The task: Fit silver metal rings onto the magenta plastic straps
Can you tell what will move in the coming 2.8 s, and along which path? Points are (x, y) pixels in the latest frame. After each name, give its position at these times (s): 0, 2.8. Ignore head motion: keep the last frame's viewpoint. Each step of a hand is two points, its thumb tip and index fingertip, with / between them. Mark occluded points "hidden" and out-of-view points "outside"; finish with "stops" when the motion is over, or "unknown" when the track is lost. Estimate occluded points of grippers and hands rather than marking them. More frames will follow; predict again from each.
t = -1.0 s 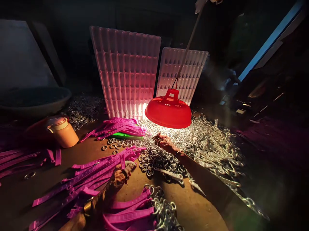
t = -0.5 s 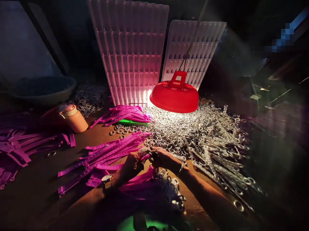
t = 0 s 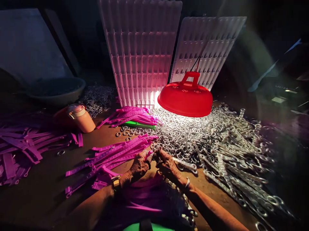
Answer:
magenta plastic strap: (118, 176) outside
left hand: (155, 156)/(153, 160) (169, 201)/(158, 209)
right hand: (159, 163)/(155, 159) (164, 216)/(162, 201)

